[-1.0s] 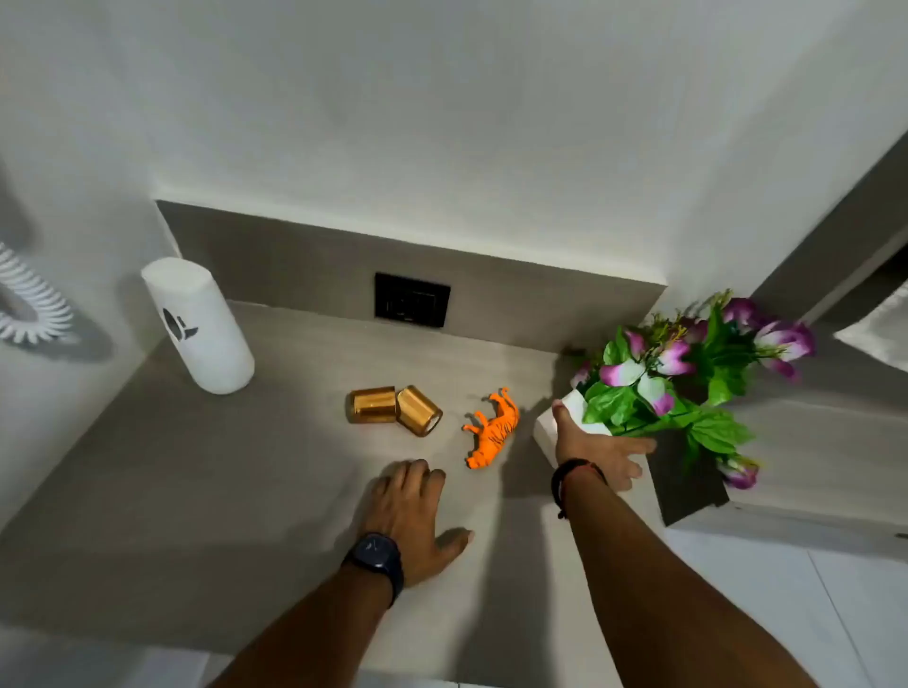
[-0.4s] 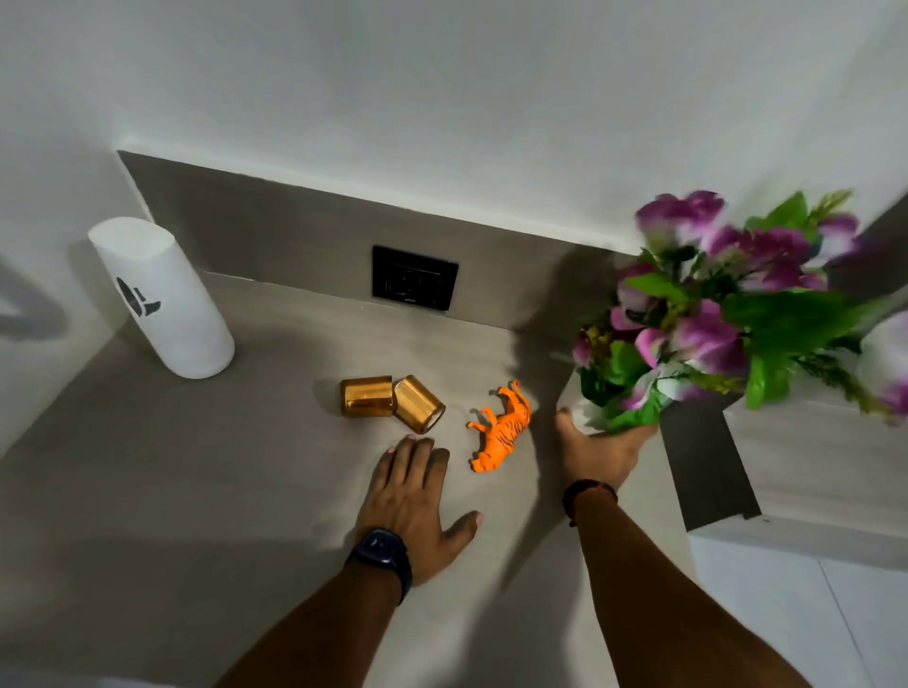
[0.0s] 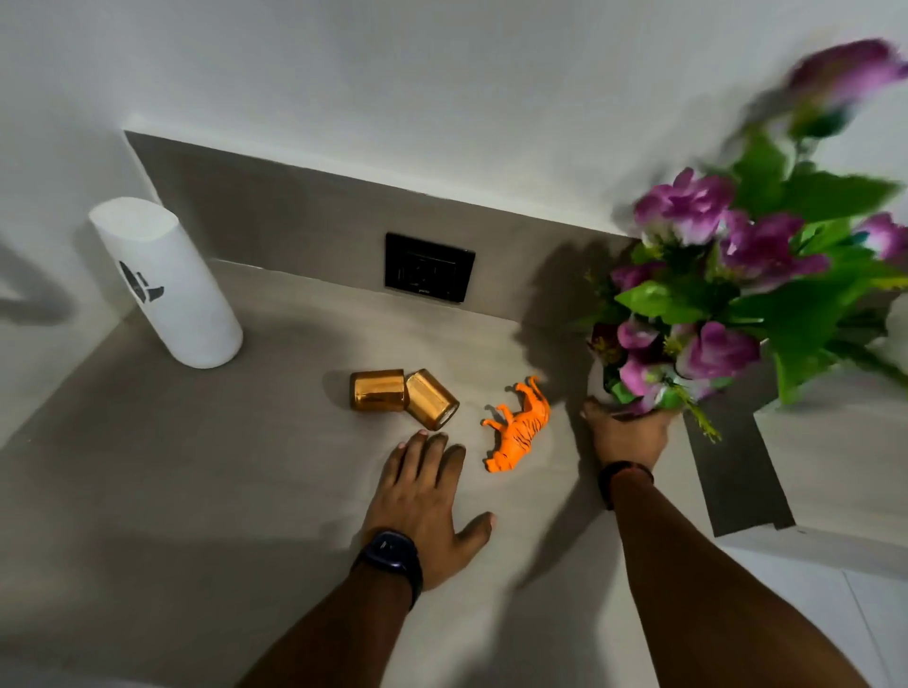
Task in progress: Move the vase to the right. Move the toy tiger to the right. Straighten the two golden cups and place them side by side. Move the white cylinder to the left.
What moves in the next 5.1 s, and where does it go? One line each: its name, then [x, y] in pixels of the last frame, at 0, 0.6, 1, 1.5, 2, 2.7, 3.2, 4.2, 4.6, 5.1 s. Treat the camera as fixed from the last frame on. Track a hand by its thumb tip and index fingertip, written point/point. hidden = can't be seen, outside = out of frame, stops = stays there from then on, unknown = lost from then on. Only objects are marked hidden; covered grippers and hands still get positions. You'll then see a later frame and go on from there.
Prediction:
orange toy tiger: [518, 427] [515, 412] [554, 389] [550, 391] [566, 405] stops
golden candle cup: [379, 390] [379, 390] [379, 390] [379, 390] [380, 371] [382, 345] stops
golden candle cup: [431, 400] [431, 400] [431, 400] [431, 400] [431, 400] [456, 362] stops
white cylinder dispenser: [169, 284] [169, 284] [169, 284] [169, 284] [169, 284] [169, 284] [169, 284] [173, 249] [167, 213] [174, 209]
left hand: [490, 513]/[458, 447] [488, 516]/[457, 443] [491, 518]/[458, 444] [489, 515]/[459, 442] [410, 420]/[400, 400] [398, 358]/[375, 332] [405, 370]/[368, 324] [236, 302]/[161, 278] [226, 264]/[162, 238] [234, 271]/[156, 246]
right hand: [586, 402]/[637, 392] [496, 405]/[525, 433] [542, 395]/[565, 407] [542, 418]/[581, 388] [460, 383]/[495, 346] [428, 370]/[460, 351] [424, 363]/[472, 330] [258, 412]/[287, 356] stops

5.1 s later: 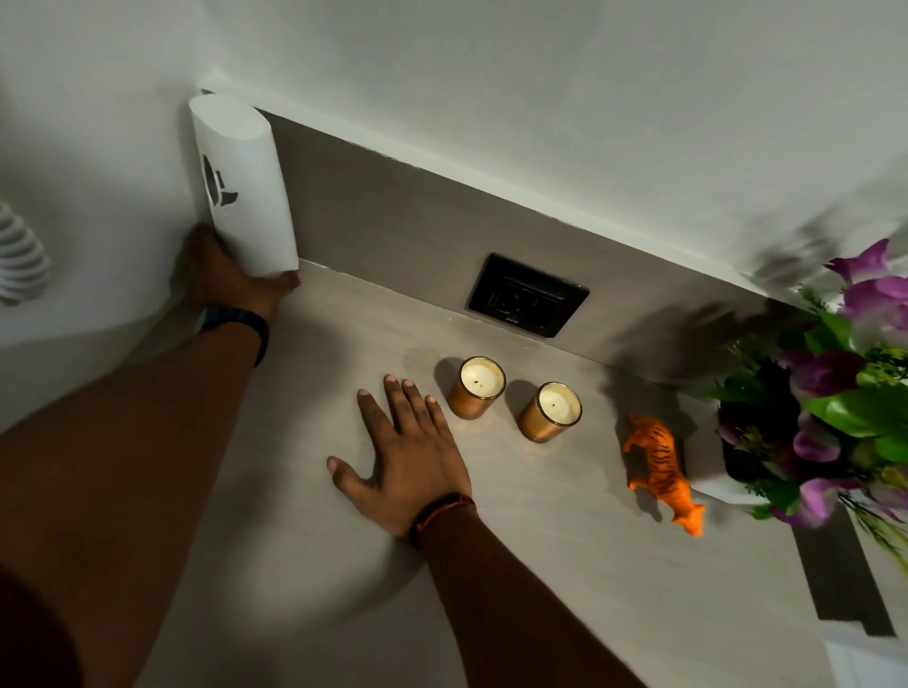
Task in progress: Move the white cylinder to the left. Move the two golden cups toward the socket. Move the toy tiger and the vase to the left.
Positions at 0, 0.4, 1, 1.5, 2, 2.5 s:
white vase with purple flowers: [820, 426] [820, 426] [820, 426] [820, 426] [820, 426] [853, 408]
orange toy tiger: [663, 471] [663, 471] [663, 471] [663, 471] [647, 436] [622, 455]
golden candle cup: [477, 387] [477, 387] [467, 346] [463, 320] stops
golden candle cup: [550, 411] [550, 411] [551, 377] [553, 349] stops
left hand: [303, 271]/[214, 229] [454, 406]/[401, 330] [484, 370]/[457, 333] [483, 351]/[448, 299] [605, 416]/[560, 390] [681, 454]/[621, 424]
right hand: [334, 453]/[365, 383] [501, 441]/[551, 436] [520, 378]/[563, 362] [519, 347]/[580, 333] [688, 438]/[698, 453] [722, 513]/[777, 525]

